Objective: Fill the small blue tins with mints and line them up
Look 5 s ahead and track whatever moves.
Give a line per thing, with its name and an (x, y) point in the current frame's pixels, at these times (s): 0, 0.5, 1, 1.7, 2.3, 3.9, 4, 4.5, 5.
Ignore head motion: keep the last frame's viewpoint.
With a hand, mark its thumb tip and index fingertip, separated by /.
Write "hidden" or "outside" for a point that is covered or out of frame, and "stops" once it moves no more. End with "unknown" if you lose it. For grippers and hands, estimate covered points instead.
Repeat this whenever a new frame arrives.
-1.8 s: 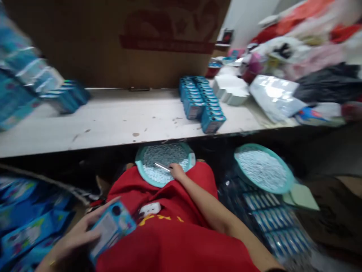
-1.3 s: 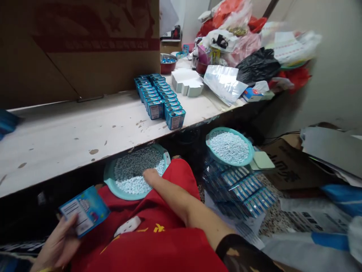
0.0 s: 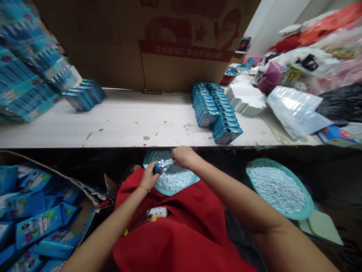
small blue mint tin: (159, 167) (156, 164) (148, 161) (158, 163) (150, 161) (152, 163) (151, 162) (157, 164) (152, 165)
narrow metal scoop: (168, 162) (186, 164) (179, 162) (165, 158) (172, 175) (174, 177) (174, 178) (167, 162) (178, 162)
left hand: (160, 172)/(160, 163) (156, 169)/(153, 161) (150, 167)/(145, 159) (156, 169)/(157, 160) (151, 167)/(146, 159) (152, 167)/(148, 159) (152, 167)/(147, 159) (154, 170)/(154, 161) (150, 171)/(149, 163)
right hand: (176, 158)/(174, 159) (193, 166)/(187, 166) unknown

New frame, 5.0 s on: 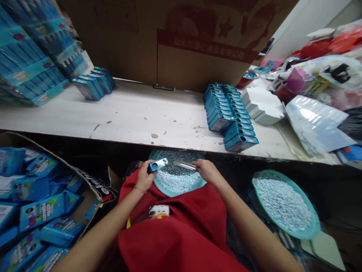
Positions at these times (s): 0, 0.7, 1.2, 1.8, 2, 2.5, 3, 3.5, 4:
small blue mint tin: (158, 165) (154, 163) (162, 165) (163, 163) (173, 168) (177, 162) (215, 128) stops
narrow metal scoop: (185, 165) (178, 172) (171, 164) (191, 158) (180, 155) (177, 155) (219, 121) (178, 175) (174, 177)
left hand: (156, 170)/(155, 162) (155, 168)/(152, 160) (158, 172)/(160, 163) (163, 170)/(159, 161) (171, 174)/(172, 165) (169, 169)/(165, 153) unknown
right hand: (198, 167)/(190, 166) (191, 177)/(184, 173) (180, 166)/(178, 168) (202, 162)/(197, 158) (188, 168)/(187, 159) (193, 161)/(187, 152) (226, 133)/(225, 122) (182, 186)/(178, 175) (182, 185)/(178, 183)

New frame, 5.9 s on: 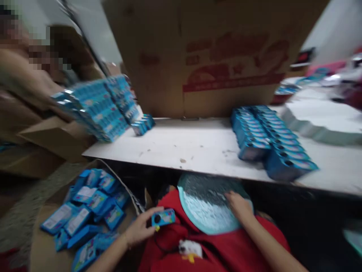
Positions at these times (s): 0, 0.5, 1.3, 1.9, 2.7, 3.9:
small blue mint tin: (163, 218) (169, 211) (167, 208) (198, 190) (206, 192) (199, 188)
narrow metal scoop: hidden (207, 204) (207, 204) (214, 188) (211, 187) (209, 190)
left hand: (160, 228)/(166, 210) (161, 218)/(167, 205) (163, 210)/(165, 202) (199, 196)/(198, 186) (202, 197)/(205, 188) (195, 193)/(195, 183)

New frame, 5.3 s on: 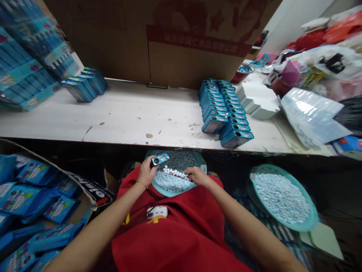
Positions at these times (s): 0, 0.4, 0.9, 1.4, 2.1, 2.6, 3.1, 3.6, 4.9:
small blue mint tin: (159, 160) (166, 165) (161, 162) (157, 160) (165, 165) (160, 164) (157, 163) (164, 165) (160, 161)
narrow metal scoop: (176, 173) (172, 164) (188, 166) (182, 165) (172, 164) (184, 167) (175, 178) (173, 166) (175, 168)
right hand: (190, 177)/(180, 178) (181, 167)/(179, 167) (196, 168)/(190, 168) unknown

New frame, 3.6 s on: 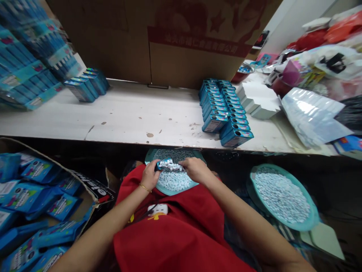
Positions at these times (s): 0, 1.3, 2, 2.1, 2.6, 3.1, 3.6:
small blue mint tin: (164, 165) (162, 160) (174, 162) (176, 158) (216, 130) stops
narrow metal scoop: (174, 165) (176, 168) (184, 168) (179, 169) (182, 171) (179, 171) (175, 175)
left hand: (160, 170)/(161, 161) (159, 165)/(159, 154) (166, 170)/(169, 158) (170, 165)/(171, 154) (213, 133)/(208, 120) (69, 165)/(52, 159) (47, 198)/(17, 192)
right hand: (187, 167)/(181, 169) (187, 173)/(182, 172) (185, 171)/(182, 172) (184, 173)/(181, 174) (183, 173)/(181, 175) (184, 176)/(181, 173) (181, 179)/(179, 177)

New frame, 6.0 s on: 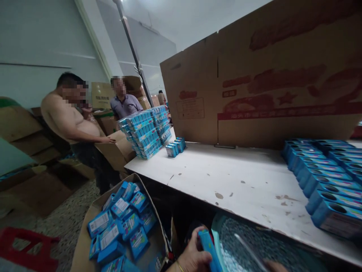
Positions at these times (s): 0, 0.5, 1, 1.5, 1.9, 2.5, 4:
small blue mint tin: (209, 250) (214, 243) (215, 228) (243, 236) (240, 234) (222, 224) (226, 229)
narrow metal scoop: hidden hidden (261, 261) (264, 243) (259, 238) outside outside
left hand: (211, 263)/(207, 231) (210, 233)/(211, 229) (214, 227)/(211, 218) (241, 240)/(241, 227) (237, 240)/(237, 227) (223, 232)/(218, 219) (226, 236)/(222, 222)

